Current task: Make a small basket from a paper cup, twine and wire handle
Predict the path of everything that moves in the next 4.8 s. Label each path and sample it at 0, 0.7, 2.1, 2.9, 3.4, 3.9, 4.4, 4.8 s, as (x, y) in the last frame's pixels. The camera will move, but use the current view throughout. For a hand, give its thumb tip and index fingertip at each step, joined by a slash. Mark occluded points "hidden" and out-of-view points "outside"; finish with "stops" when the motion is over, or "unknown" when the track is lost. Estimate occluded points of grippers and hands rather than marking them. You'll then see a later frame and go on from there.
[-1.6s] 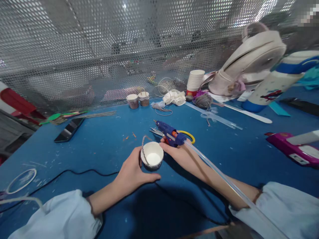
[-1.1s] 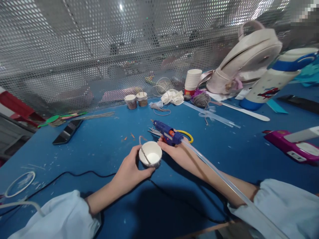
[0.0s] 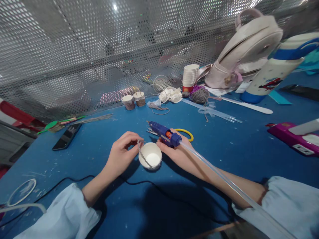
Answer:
twine-wrapped paper cup basket with handle: (150, 157) (150, 157) (149, 159) (147, 159) (144, 154) (140, 147) (140, 147) (145, 150)
blue hot glue gun: (165, 134) (166, 135) (176, 131) (174, 131) (174, 131) (176, 131) (178, 130) (178, 130)
left hand: (142, 142)/(144, 143) (145, 143)/(146, 141) (145, 144)/(143, 143) (146, 146)/(147, 139) (148, 141)/(147, 137) (144, 133)/(144, 131) (136, 123)/(140, 120) (146, 135)/(150, 134)
right hand: (158, 143)/(160, 141) (158, 145)/(161, 142) (166, 139)/(173, 149) (165, 141)/(172, 151) (165, 140)/(172, 150) (166, 140)/(173, 149) (167, 140)/(177, 150) (169, 140)/(175, 148)

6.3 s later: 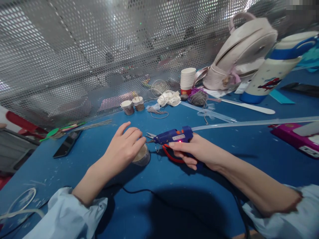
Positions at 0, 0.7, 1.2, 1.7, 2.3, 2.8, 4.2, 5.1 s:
blue hot glue gun: (176, 136) (176, 137) (176, 137) (177, 137) (176, 137) (176, 137) (177, 137) (157, 137)
right hand: (167, 144)/(179, 154) (166, 147)/(181, 156) (167, 146)/(181, 156) (166, 145)/(181, 155) (166, 146)/(180, 155) (166, 146)/(180, 155) (167, 146)/(183, 155) (144, 151)/(153, 146)

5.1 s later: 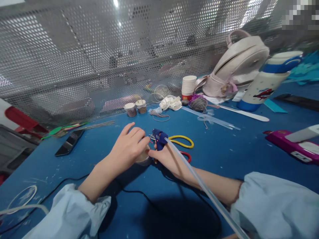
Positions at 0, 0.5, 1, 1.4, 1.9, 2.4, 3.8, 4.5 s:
blue hot glue gun: (160, 138) (159, 138) (159, 137) (157, 132) (157, 130) (160, 133) (158, 134) (161, 139)
left hand: (146, 141)/(147, 142) (142, 140)/(143, 143) (142, 142)/(142, 143) (134, 126)/(140, 124) (138, 145)/(135, 145) (137, 144)/(136, 142) (141, 141)/(142, 142) (141, 145)/(143, 147)

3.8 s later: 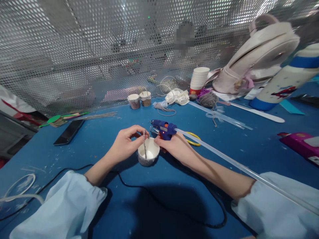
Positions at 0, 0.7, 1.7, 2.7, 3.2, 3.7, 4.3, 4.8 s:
blue hot glue gun: (165, 129) (168, 135) (165, 138) (163, 139) (163, 139) (163, 139) (162, 139) (169, 135)
left hand: (146, 136)/(148, 137) (147, 140)/(148, 142) (146, 143)/(146, 146) (146, 142)/(145, 146) (144, 142)/(145, 147) (143, 141)/(145, 145) (146, 146)/(146, 142) (142, 146)/(146, 145)
right hand: (155, 139)/(157, 143) (157, 144)/(161, 148) (158, 149)/(159, 145) (156, 149)/(159, 146) (156, 150)/(158, 146) (155, 149)/(157, 144) (155, 150)/(157, 148) (158, 144)/(162, 143)

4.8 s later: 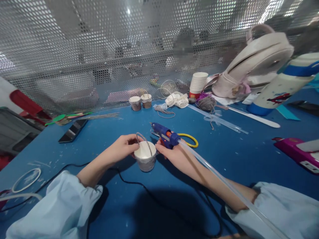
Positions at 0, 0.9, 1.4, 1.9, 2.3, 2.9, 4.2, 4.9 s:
twine-wrapped paper cup basket with handle: (146, 156) (152, 153) (143, 151) (144, 150) (145, 151) (145, 152) (143, 152) (143, 155)
blue hot glue gun: (166, 135) (173, 129) (180, 128) (191, 131) (186, 130) (178, 145) (170, 144) (162, 151)
left hand: (141, 146)/(145, 144) (154, 164)/(149, 146) (148, 159)/(138, 144) (147, 159)/(140, 142) (142, 162)/(144, 141) (138, 156)/(143, 140) (138, 141)/(142, 141) (138, 141)/(142, 143)
right hand: (156, 143)/(159, 143) (162, 136)/(164, 139) (167, 135)/(169, 135) (182, 141)/(183, 151) (177, 139)/(178, 148) (168, 154)/(171, 159) (161, 152)/(166, 154) (160, 157)/(164, 160)

